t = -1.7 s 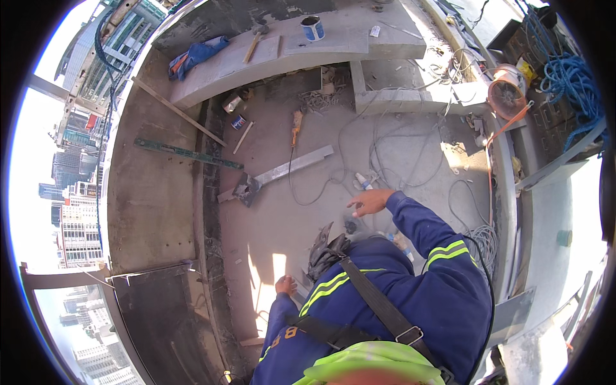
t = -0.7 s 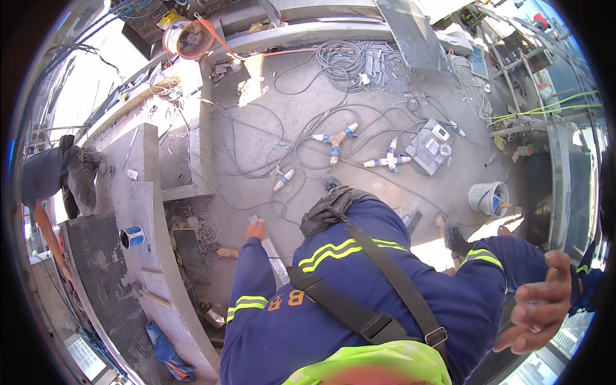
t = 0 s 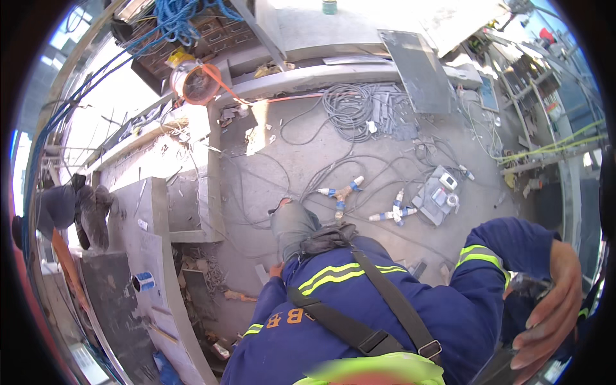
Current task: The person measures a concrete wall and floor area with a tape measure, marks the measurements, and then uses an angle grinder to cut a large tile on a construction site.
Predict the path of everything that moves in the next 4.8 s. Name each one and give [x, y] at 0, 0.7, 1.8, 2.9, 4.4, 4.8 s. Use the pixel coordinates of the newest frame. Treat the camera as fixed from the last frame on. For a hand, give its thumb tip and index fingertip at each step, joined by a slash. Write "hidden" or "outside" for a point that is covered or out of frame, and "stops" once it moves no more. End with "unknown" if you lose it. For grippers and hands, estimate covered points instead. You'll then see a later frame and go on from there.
orange tape measure: hidden hidden outside [227, 75] [328, 146] [373, 80]
left hand: [283, 261]/[281, 261] [264, 126]/[265, 131] [234, 107]/[236, 114] [229, 85]/[232, 91] [386, 52]/[389, 52] [381, 54]/[378, 59]
right hand: [507, 348]/[504, 367] [320, 164]/[320, 163] outside [236, 72]/[220, 78] [316, 166]/[329, 171] [354, 149]/[354, 154]

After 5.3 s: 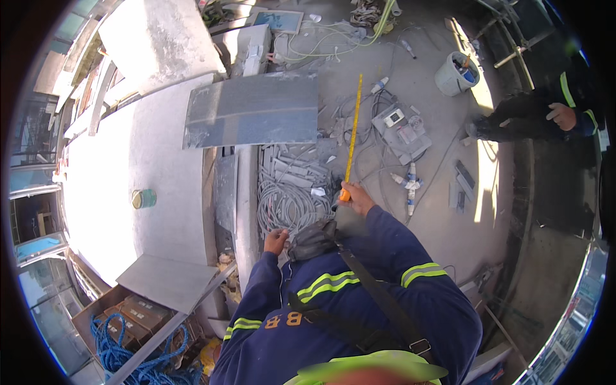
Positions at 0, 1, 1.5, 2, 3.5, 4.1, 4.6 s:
orange tape measure: [345, 194] [341, 178] [332, 155] [316, 152] [299, 160] [349, 154] [412, 266]
left hand: [286, 231]/[285, 230] [270, 182]/[269, 183] [260, 196]/[258, 198] [284, 221]/[269, 211] [264, 226]/[261, 214] [291, 198]/[288, 200] [300, 146]/[300, 144]
right hand: [343, 183]/[343, 187] [339, 174]/[341, 178] [323, 156]/[327, 159] [315, 157]/[318, 159] [296, 159]/[301, 161] [359, 166]/[359, 167] [410, 250]/[406, 249]

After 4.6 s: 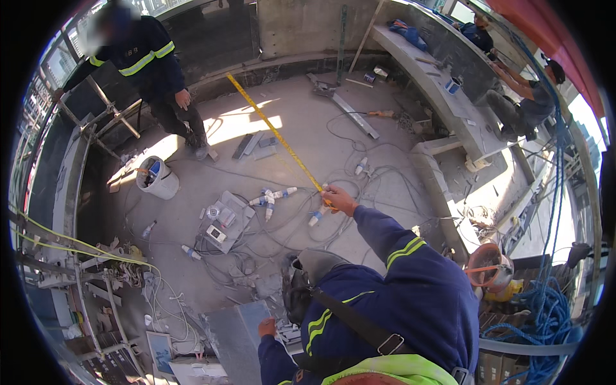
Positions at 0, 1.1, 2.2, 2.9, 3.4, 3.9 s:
orange tape measure: [329, 202] [392, 204] [374, 146] [392, 85] [385, 108] [378, 126]
left hand: [271, 315]/[270, 315] [282, 236]/[281, 240] [323, 75]/[321, 78] [383, 76]/[383, 77] [383, 83]/[383, 82] [395, 94]/[396, 94]
right hand: [322, 193]/[323, 196] [391, 194]/[390, 198] [374, 140]/[373, 146] [392, 83]/[393, 85] [382, 104]/[385, 110] [362, 149]/[360, 152]

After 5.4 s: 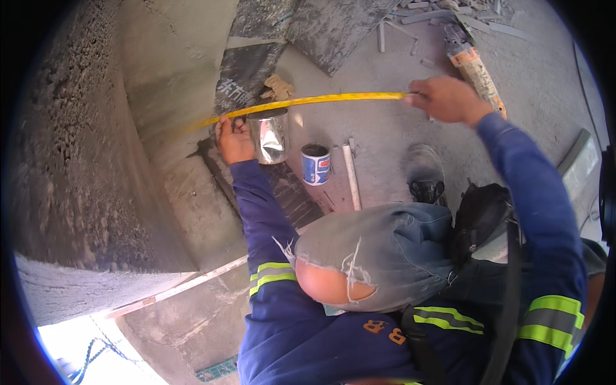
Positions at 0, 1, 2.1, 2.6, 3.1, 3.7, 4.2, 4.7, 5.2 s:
orange tape measure: [416, 97] [479, 98] [411, 119] [413, 116] [413, 116] [402, 117] stops
left hand: [222, 121]/[225, 117] [201, 97]/[194, 94] [169, 100]/[172, 98] [166, 99]/[171, 96] stops
right hand: [412, 100]/[415, 93] [486, 93]/[490, 97] [416, 122]/[420, 127] [421, 119]/[423, 123] [420, 118]/[420, 120] [407, 120]/[407, 121] [410, 121]/[411, 122] stops

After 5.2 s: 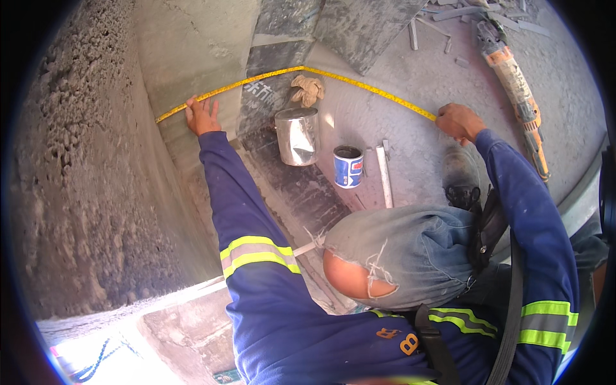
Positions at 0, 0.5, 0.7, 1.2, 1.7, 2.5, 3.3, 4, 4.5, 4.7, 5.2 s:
orange tape measure: [441, 119] [439, 121] [440, 120] [441, 120] [431, 97] hidden [545, 341] [553, 343] [558, 345] [565, 334] [550, 328]
larger grey tile offcut: hidden hidden hidden hidden hidden hidden hidden [557, 354] hidden hidden [573, 297]
left hand: [188, 100]/[194, 96] [188, 99]/[195, 94] [187, 98]/[194, 94] [188, 100]/[194, 96] [287, 89]/[299, 84] [408, 102]/[404, 100] [542, 21]/[525, 3] unknown
right hand: [448, 123]/[446, 125] [445, 124]/[444, 127] [445, 123]/[445, 127] [445, 123]/[444, 124] [424, 104]/[430, 98] unknown

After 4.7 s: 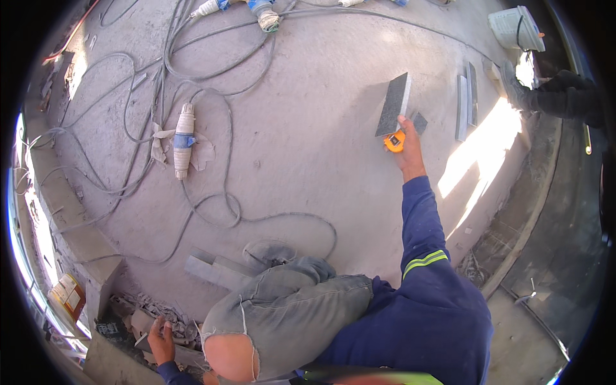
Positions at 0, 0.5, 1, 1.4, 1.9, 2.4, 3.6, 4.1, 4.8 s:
orange tape measure: [395, 141] [407, 149] [343, 195] [262, 251] [167, 311] hidden hidden [210, 357] [221, 349]
small dark tile offcut: [418, 123] [413, 142] [369, 150] [333, 169] [175, 368] [228, 381] outside [238, 372] [232, 370]
larger grey tile offcut: [393, 104] [360, 136] [358, 136] [356, 139] [175, 290] [239, 363] [251, 377] [240, 362] [235, 361]
left hand: [166, 324]/[160, 319] [160, 321]/[154, 313] [170, 332]/[164, 325] [176, 346]/[168, 339] [210, 352]/[208, 334] [239, 363]/[238, 358] [248, 377]/[245, 372] [247, 378]/[247, 370] [241, 362]/[234, 368]
right hand: [403, 117]/[396, 120] [400, 134]/[411, 142] [351, 139]/[376, 142] [341, 148]/[367, 139] [188, 321]/[160, 305] [229, 365]/[222, 365] [238, 373]/[237, 371] [216, 361]/[209, 355] [227, 353]/[219, 349]

